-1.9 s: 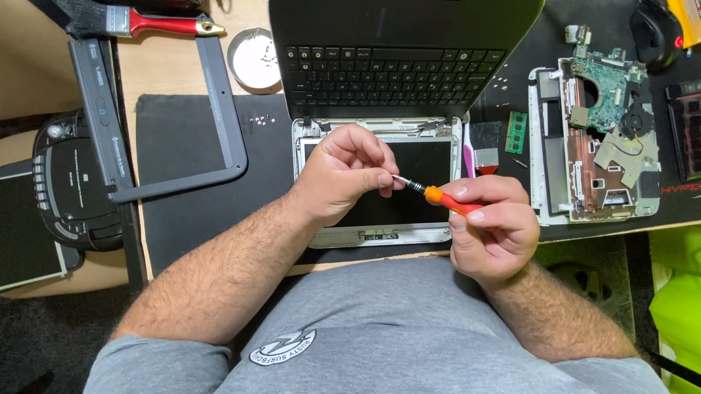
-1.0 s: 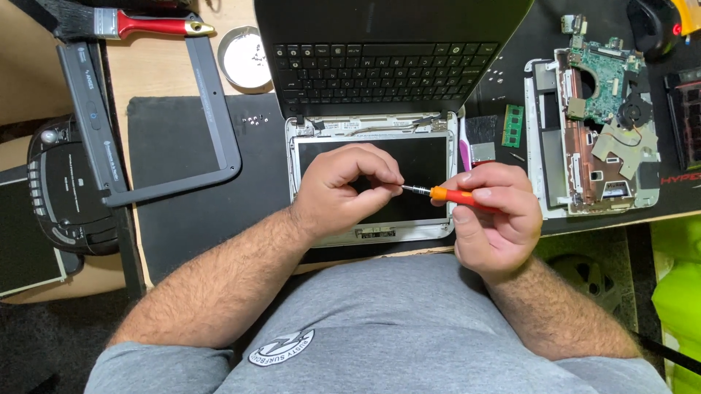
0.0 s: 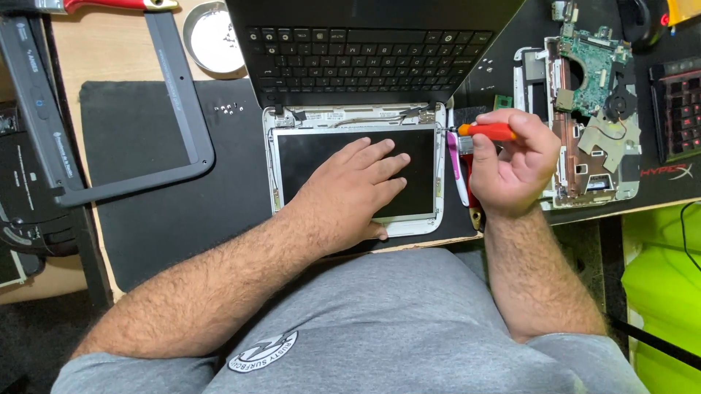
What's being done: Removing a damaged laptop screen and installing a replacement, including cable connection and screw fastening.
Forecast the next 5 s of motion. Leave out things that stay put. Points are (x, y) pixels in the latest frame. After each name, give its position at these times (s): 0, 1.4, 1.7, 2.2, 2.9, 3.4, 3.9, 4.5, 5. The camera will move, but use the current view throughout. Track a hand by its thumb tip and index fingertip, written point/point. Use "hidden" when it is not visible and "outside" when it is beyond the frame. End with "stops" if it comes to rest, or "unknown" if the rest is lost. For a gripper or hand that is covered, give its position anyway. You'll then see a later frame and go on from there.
orange and red screwdriver: (482, 131) (461, 127) (469, 125) (467, 129) (466, 127) (460, 127) (465, 132) (471, 133) (469, 128)
right hand: (478, 129)/(517, 116) (452, 134)/(475, 127) (470, 128)/(488, 120) (469, 127)/(492, 127) (470, 131)/(496, 123) (447, 132)/(478, 123) (458, 134)/(493, 127) (451, 131)/(494, 129) (458, 123)/(493, 122)

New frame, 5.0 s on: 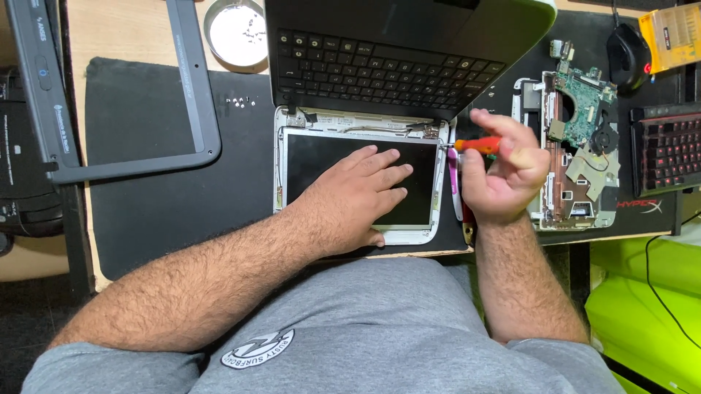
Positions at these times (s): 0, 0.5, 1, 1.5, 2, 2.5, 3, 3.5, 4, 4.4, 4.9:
orange and red screwdriver: (475, 144) (478, 141) (476, 141) (473, 146) (476, 147) (493, 144) (486, 146) stops
left hand: (382, 242)/(402, 194) (382, 242)/(401, 195) (383, 241)/(401, 194) (384, 241)/(401, 195) (382, 241)/(401, 195) (312, 169)/(311, 158) (218, 108)/(221, 121) (224, 107)/(228, 118) (229, 110)/(235, 114) (224, 118)/(228, 123) (222, 114)/(225, 125)
right hand: (464, 139)/(498, 141) (473, 136)/(504, 136) (460, 140)/(501, 138) (457, 143)/(494, 142) (460, 145)/(501, 144) (493, 143)/(528, 140) (486, 144)/(520, 137) stops

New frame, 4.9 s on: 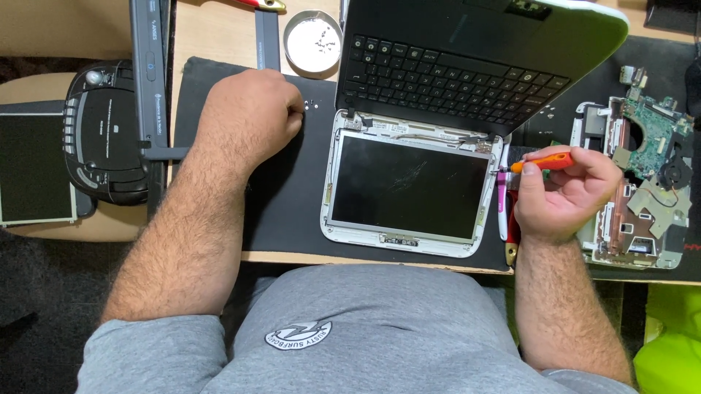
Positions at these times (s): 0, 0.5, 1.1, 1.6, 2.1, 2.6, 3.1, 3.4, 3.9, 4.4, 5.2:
orange and red screwdriver: (537, 163) (536, 164) (532, 204) (420, 191) (423, 195) (423, 194) (424, 201) (423, 200) (424, 196) (421, 196) (411, 191)
tiny silver screw: hidden hidden (367, 161) (366, 169) (369, 172) (371, 175) (370, 175) (369, 174) (373, 176) (376, 174) (374, 185)
left hand: (288, 110)/(288, 121) (288, 110)/(287, 121) (367, 161)/(362, 160) (362, 170)/(364, 167) (367, 173)/(366, 171) (370, 178)/(367, 175) (369, 176)/(365, 173) (368, 177)/(365, 174) (374, 178)/(369, 176) (374, 175)/(377, 174) (374, 187)/(377, 182)
right hand: (536, 164)/(574, 157) (533, 164)/(574, 156) (533, 213)/(605, 211) (425, 205)/(481, 201) (428, 208)/(485, 208) (424, 209)/(480, 208) (426, 216)/(483, 212) (425, 217)/(482, 213) (421, 208)/(483, 213) (426, 216)/(478, 211) (415, 202)/(458, 191)

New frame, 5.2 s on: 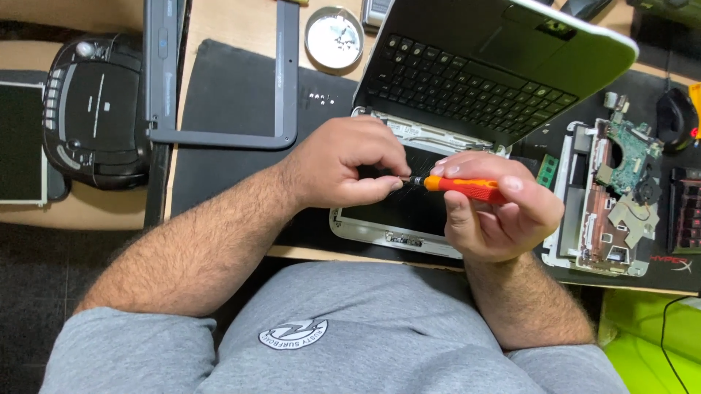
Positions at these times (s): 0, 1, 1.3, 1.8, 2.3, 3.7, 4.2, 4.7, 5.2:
orange and red screwdriver: (455, 186) (350, 218) (346, 218) (336, 222) (343, 226) hidden (344, 230) (342, 226) (345, 223)
tiny silver screw: (402, 181) (326, 223) (325, 222) hidden hidden hidden hidden hidden hidden
left hand: (401, 182)/(404, 178) (375, 129)/(373, 127) (377, 130)/(372, 128) (360, 130)/(365, 132) (345, 230)/(343, 211) (344, 216)/(332, 223) (317, 208)/(327, 200) (317, 223)/(313, 220) (320, 217)/(322, 212)
right hand: (453, 198)/(508, 187) (351, 221)/(357, 214) (347, 221)/(350, 214) (353, 225)/(339, 221) (339, 242)/(344, 225) (336, 235)/(337, 229) (333, 239)/(331, 237) (341, 236)/(334, 232) (337, 235)/(330, 225)

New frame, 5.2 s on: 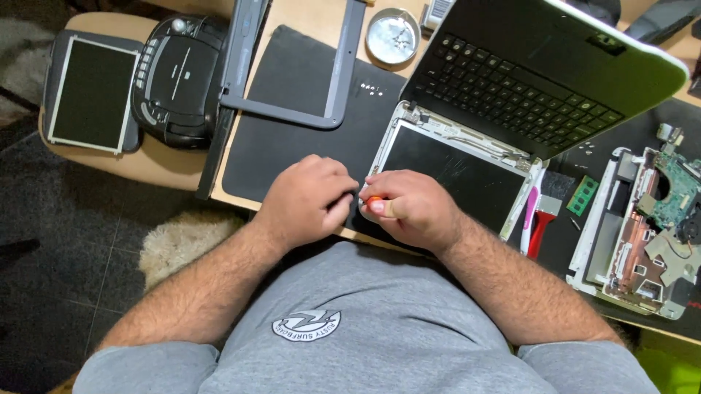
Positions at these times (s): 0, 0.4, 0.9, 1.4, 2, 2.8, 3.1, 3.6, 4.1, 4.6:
orange and red screwdriver: (373, 202) (375, 205) (383, 201) (387, 197) (530, 134) (509, 131) (510, 131) (512, 131) (516, 134) (606, 243)
tiny silver screw: hidden hidden hidden hidden (460, 120) (451, 114) (452, 116) (455, 120) (459, 125) (479, 169)
left hand: (352, 194)/(354, 190) (359, 87)/(346, 107) (360, 90)/(357, 107) (367, 86)/(358, 102) (456, 97)/(467, 101) (447, 109)/(455, 111) (447, 108)/(454, 113) (456, 118)/(459, 114) (460, 124)/(462, 116) (442, 255)/(477, 235)
right hand: (364, 212)/(360, 201) (372, 210)/(373, 212) (376, 219)/(376, 209) (380, 208)/(381, 202) (537, 145)/(587, 132) (512, 145)/(557, 145) (514, 146)/(556, 146) (519, 146)/(558, 145) (524, 149)/(567, 138) (598, 246)/(661, 258)

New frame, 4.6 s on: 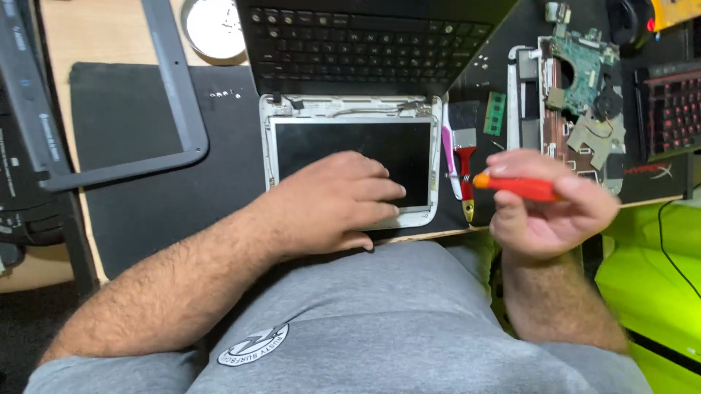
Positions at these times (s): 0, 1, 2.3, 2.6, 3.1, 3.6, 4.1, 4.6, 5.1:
orange and red screwdriver: (510, 186) (463, 210) (457, 207) (456, 206) (457, 210) (458, 210) (453, 218) (471, 211) (465, 217)
tiny silver screw: (361, 151) (435, 205) (432, 205) stops
left hand: (371, 249)/(396, 214) (376, 233)/(386, 209) (374, 236)/(392, 208) (375, 235)/(392, 207) (374, 236)/(391, 209) (373, 237)/(391, 209) (374, 236)/(391, 208) (377, 197)/(378, 208) (333, 198)/(329, 195)
right hand: (506, 189)/(563, 187) (454, 215)/(477, 203) (452, 217)/(472, 205) (447, 209)/(465, 202) (450, 211)/(466, 210) (450, 215)/(470, 206) (444, 221)/(456, 219) (469, 219)/(504, 207) (462, 225)/(492, 209)

